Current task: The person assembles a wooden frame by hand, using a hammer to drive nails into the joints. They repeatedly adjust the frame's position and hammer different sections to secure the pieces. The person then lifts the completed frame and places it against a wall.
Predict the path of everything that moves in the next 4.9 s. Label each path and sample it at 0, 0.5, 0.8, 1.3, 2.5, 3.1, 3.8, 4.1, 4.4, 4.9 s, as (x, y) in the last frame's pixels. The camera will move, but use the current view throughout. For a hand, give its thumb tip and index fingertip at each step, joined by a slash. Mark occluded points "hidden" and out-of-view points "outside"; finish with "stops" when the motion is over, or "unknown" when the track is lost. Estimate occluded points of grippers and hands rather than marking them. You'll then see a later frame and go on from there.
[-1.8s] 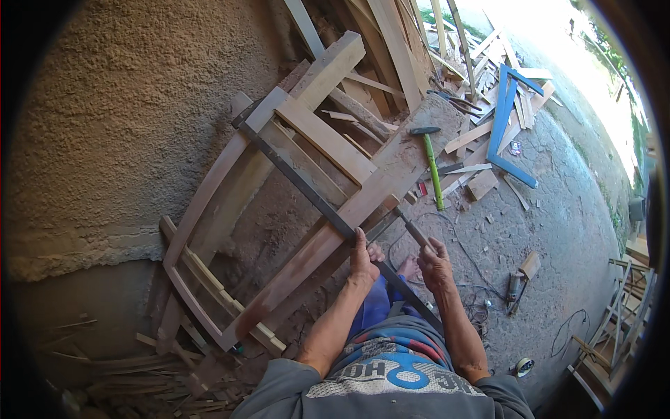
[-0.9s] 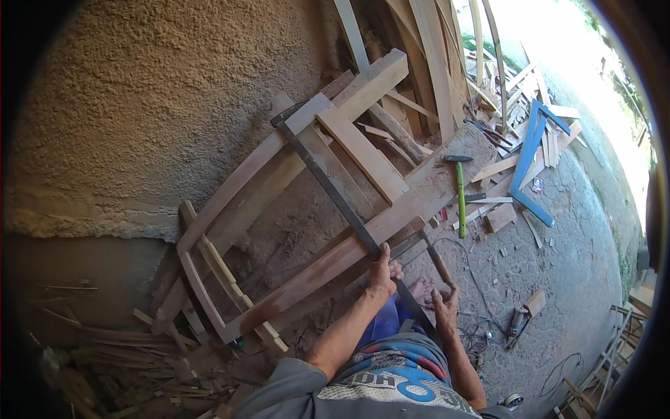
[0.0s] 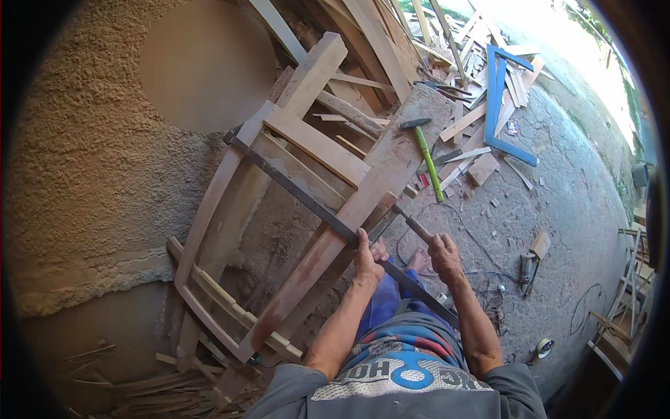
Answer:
long metal bar clamp: (343, 229) (343, 228) (346, 234) (342, 226) (335, 223) (358, 229) (339, 223) stops
left hand: (356, 228)/(367, 252) (393, 240)/(374, 245) (410, 210)/(394, 200) (405, 205)/(399, 203) (288, 147)/(268, 138) unknown
right hand: (435, 236)/(432, 241) (426, 239)/(431, 248) (419, 248)/(433, 242) (412, 231)/(421, 225) (415, 231)/(424, 222) (419, 240)/(423, 235) (416, 237)/(420, 232) (420, 242)/(422, 242) (421, 231)/(427, 226) (421, 231)/(426, 227)

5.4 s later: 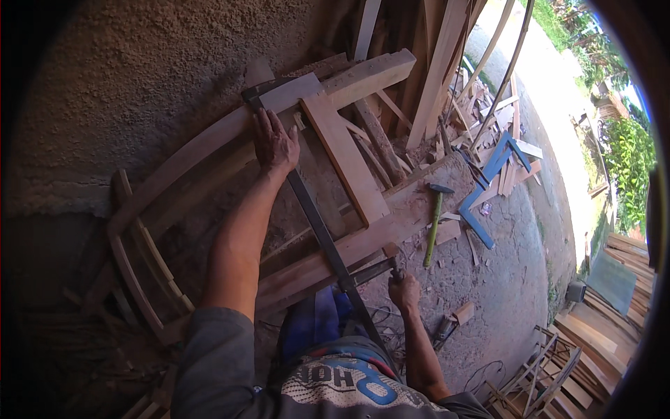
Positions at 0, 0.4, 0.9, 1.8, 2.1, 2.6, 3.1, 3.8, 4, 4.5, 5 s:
hammer with green handle: (434, 220) (434, 220) (434, 220) (434, 220) (435, 215) (438, 218) (444, 249) (402, 239) (397, 239) (402, 239) (394, 237)
left hand: (293, 126)/(269, 110) (289, 125)/(265, 110) (291, 125)/(268, 110) (379, 254)/(385, 247) (361, 219)/(361, 218) (372, 210)/(369, 206) (373, 209)/(369, 206) (375, 212)/(375, 208) (374, 212)/(374, 209) (383, 191)/(378, 186) (384, 188)/(371, 188)
right hand: (391, 278)/(395, 279) (395, 262)/(394, 257) (421, 199)/(423, 195) (387, 254)/(384, 256) (420, 233)/(431, 225) (426, 233)/(424, 233) (423, 268)/(431, 258) (398, 271)/(404, 243) (397, 270)/(401, 241) (398, 272)/(404, 244) (393, 275)/(400, 245)

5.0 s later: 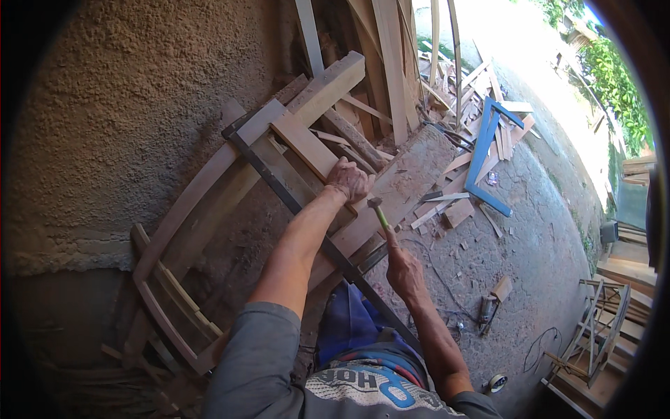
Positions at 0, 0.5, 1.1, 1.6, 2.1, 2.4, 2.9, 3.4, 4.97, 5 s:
hammer with green handle: (383, 220) (394, 216) (386, 218) (393, 222) (386, 218) (383, 218) (383, 222) (386, 218) (435, 248) (433, 248)
left hand: (369, 181)/(358, 186) (368, 181)/(356, 188) (368, 181)/(356, 187) (366, 181)/(360, 184) (364, 183)/(360, 185) (364, 183)/(360, 184) (367, 183)/(358, 188) (366, 181)/(360, 184) (368, 177)/(367, 173) (365, 180)/(365, 177)
right hand: (397, 259)/(394, 227) (398, 255)/(398, 225) (397, 256)/(395, 225) (400, 256)/(400, 227) (397, 255)/(394, 225) (398, 254)/(391, 225) (399, 257)/(391, 227) (400, 255)/(394, 224) (419, 275)/(435, 254) (418, 276)/(433, 254)

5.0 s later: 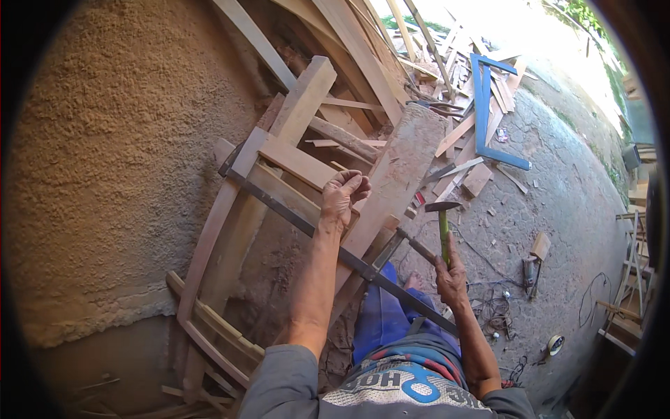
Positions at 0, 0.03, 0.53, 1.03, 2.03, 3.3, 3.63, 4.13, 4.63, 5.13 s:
hammer with green handle: (444, 228) (442, 229) (431, 235) (430, 235) (380, 218) (388, 219) (388, 219) (380, 213) (380, 216) (393, 217)
left hand: (359, 176)/(358, 172) (357, 180)/(356, 176) (355, 209)/(352, 210) (357, 206)/(355, 206) (363, 208)/(359, 209) (372, 173)/(362, 180) (371, 172)/(363, 178) (369, 171)/(365, 178) (371, 173)/(364, 179) (366, 176)/(364, 178)
right hand: (438, 259)/(449, 233) (437, 259)/(448, 233) (429, 267)/(437, 239) (426, 268)/(436, 240) (406, 249)/(388, 221) (414, 251)/(395, 225) (412, 248)/(392, 221) stops

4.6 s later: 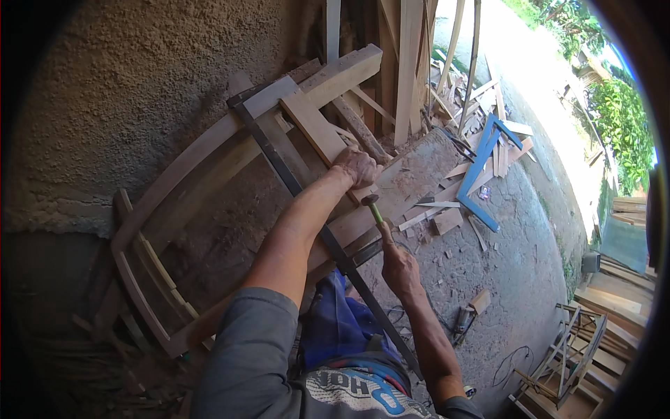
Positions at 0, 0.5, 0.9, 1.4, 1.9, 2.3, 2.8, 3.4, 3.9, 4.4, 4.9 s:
hammer with green handle: (377, 216) (391, 222) (379, 218) (399, 222) (425, 260) (425, 261) (427, 266) (425, 269) (426, 271) (425, 254) (397, 189)
left hand: (379, 173)/(367, 175) (372, 174)/(367, 175) (371, 175)/(367, 176) (373, 172)/(368, 172) (403, 173)/(400, 170) (399, 174)/(399, 169) (401, 174)/(398, 164) (399, 172)/(395, 169) (397, 162)/(397, 164) (337, 123)/(338, 122) (286, 96)/(283, 100)
right hand: (392, 255)/(388, 224) (393, 255)/(390, 224) (393, 258)/(389, 227) (400, 259)/(408, 230) (412, 286)/(431, 266) (410, 285)/(430, 267) (413, 289)/(434, 271) (409, 291)/(429, 274) (411, 293)/(431, 276) (412, 276)/(429, 257) (388, 222)/(404, 197)

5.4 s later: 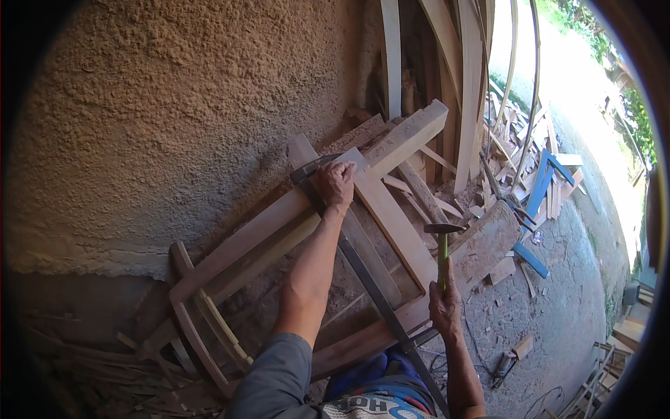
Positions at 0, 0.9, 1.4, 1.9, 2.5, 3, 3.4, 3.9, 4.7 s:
hammer with green handle: (443, 251) (372, 176) (375, 174) (372, 169) (372, 176) (378, 166) (382, 173) (393, 190) (360, 182)
left hand: (354, 164)/(350, 166) (356, 170)/(354, 170) (345, 154)/(342, 154) (346, 149)/(339, 155) (346, 149)/(340, 155) (347, 150)/(340, 157) (346, 148)/(340, 155) (343, 156)/(335, 160) (334, 162)/(328, 167)
right hand: (433, 284)/(450, 256) (390, 211)/(385, 180) (389, 210)/(387, 181) (385, 207)/(383, 179) (392, 211)/(383, 179) (392, 207)/(386, 174) (391, 208)/(393, 178) (397, 220)/(403, 194) (381, 219)/(373, 189)

